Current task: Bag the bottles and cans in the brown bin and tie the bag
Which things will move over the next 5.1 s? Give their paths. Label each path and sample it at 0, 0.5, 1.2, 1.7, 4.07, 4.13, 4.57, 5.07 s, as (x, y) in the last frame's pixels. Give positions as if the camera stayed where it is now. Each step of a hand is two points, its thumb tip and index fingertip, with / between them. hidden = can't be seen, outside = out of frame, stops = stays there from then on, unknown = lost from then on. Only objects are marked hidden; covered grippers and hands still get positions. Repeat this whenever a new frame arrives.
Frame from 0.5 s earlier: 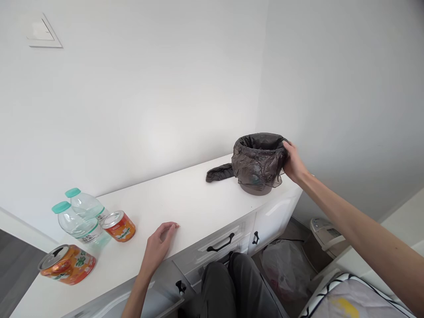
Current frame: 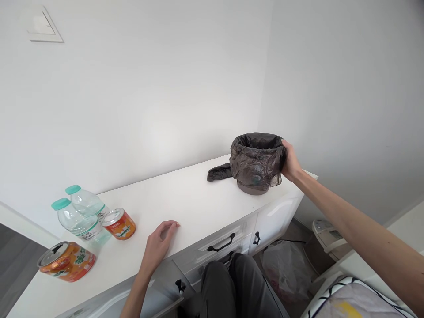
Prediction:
brown plastic bin: (256, 165) (219, 177) (189, 194) stops
dark translucent bin liner: (256, 160) (218, 174) (188, 190) stops
small orange soda can: (119, 224) (119, 224) (125, 227) (122, 219) (196, 182) stops
large orange soda can: (68, 261) (68, 261) (68, 261) (68, 261) (68, 261) (68, 261) (63, 274) (179, 167)
left hand: (176, 225)/(177, 227) (175, 226)/(178, 227) (131, 220)/(124, 208) (123, 218)/(110, 217) (75, 201)/(68, 191) (56, 224)/(40, 217) (72, 258)/(49, 258) (184, 170)/(181, 155)
right hand: (282, 141)/(271, 142) (241, 149)/(229, 150) (228, 185)/(219, 183) (219, 191)/(212, 188) (217, 198)/(216, 202) (217, 200)/(216, 204) (219, 202)/(219, 206) (218, 197)/(217, 202)

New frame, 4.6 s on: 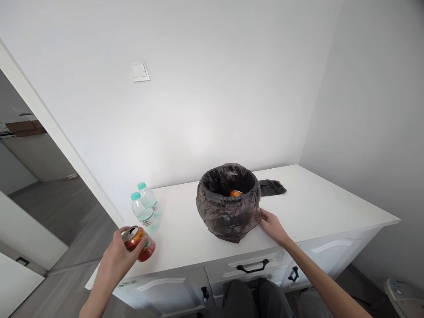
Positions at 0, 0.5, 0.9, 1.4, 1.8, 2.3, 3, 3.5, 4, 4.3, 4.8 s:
large orange soda can: (139, 243) (227, 178) (228, 190) (228, 190) (228, 190) (228, 190) (228, 190) (228, 190) hidden hidden hidden
clear bottle with teal cap: (144, 212) (144, 212) (144, 212) (144, 212) (157, 197) (224, 183) (215, 187) stops
clear bottle with teal cap: (149, 198) (149, 198) (149, 198) (149, 198) (149, 198) (149, 198) (149, 198) (154, 197) (202, 192) (235, 188) (231, 189)
left hand: (146, 233)/(132, 228) (233, 183)/(229, 168) (230, 180)/(226, 172) (144, 192)/(136, 186) (152, 193)/(145, 187) (232, 175)/(225, 174) unknown

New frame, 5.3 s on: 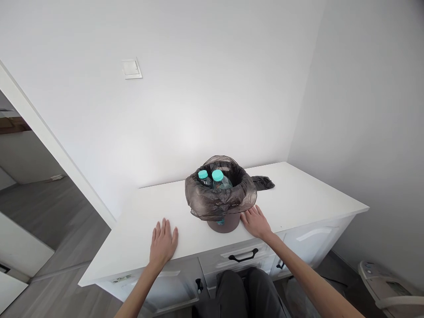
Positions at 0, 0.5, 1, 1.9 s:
left hand: (176, 231)/(168, 222) (175, 231)/(168, 221) (174, 230)/(169, 221) (185, 190)/(191, 197)
right hand: (242, 214)/(240, 208) (242, 215)/(241, 208) (243, 215)/(241, 210) (249, 169)/(242, 177)

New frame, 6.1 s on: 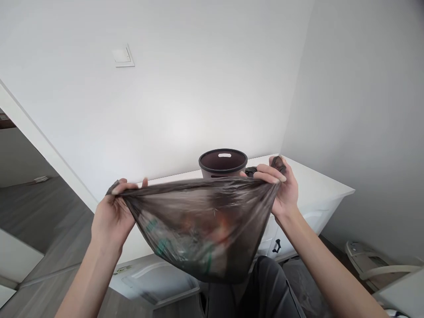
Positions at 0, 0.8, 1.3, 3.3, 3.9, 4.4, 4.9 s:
dark translucent bin liner: (202, 225) (229, 271) (248, 270) (261, 290) (269, 290) (248, 272) (261, 290)
left hand: (129, 184)/(121, 185) (210, 239)/(210, 211) (217, 228)/(217, 234) unknown
right hand: (280, 159)/(279, 170) (219, 219)/(224, 230) (236, 202)/(237, 212) (241, 226)/(253, 249) (263, 232)/(267, 256) (239, 244)/(236, 230) (237, 241)/(229, 260)

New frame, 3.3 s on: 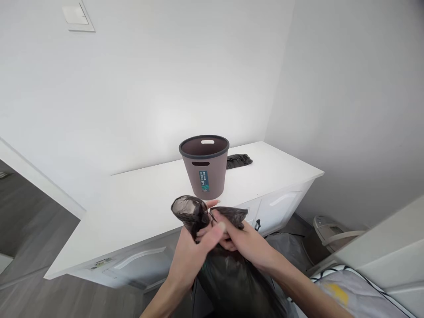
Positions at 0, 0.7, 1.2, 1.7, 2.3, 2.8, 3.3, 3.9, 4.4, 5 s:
dark translucent bin liner: (231, 271) (238, 271) (220, 258) (231, 272) (223, 258) (242, 273) (237, 252) (226, 252) (210, 241) (210, 266)
right hand: (214, 213)/(227, 234) (236, 216)/(239, 239) (213, 230)/(212, 217) (210, 227)/(204, 246) unknown

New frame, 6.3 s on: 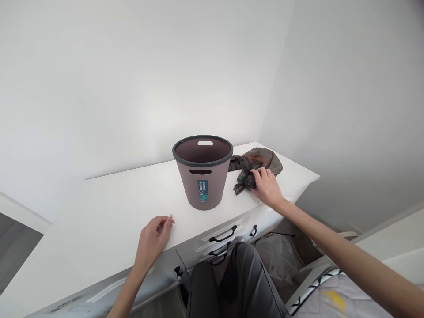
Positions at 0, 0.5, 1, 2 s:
spare folded black trash bag: (237, 163) (237, 163) (232, 165) (256, 258)
left hand: (173, 218)/(172, 226) (174, 217)/(172, 226) (173, 217)/(171, 228) (243, 232)/(238, 229)

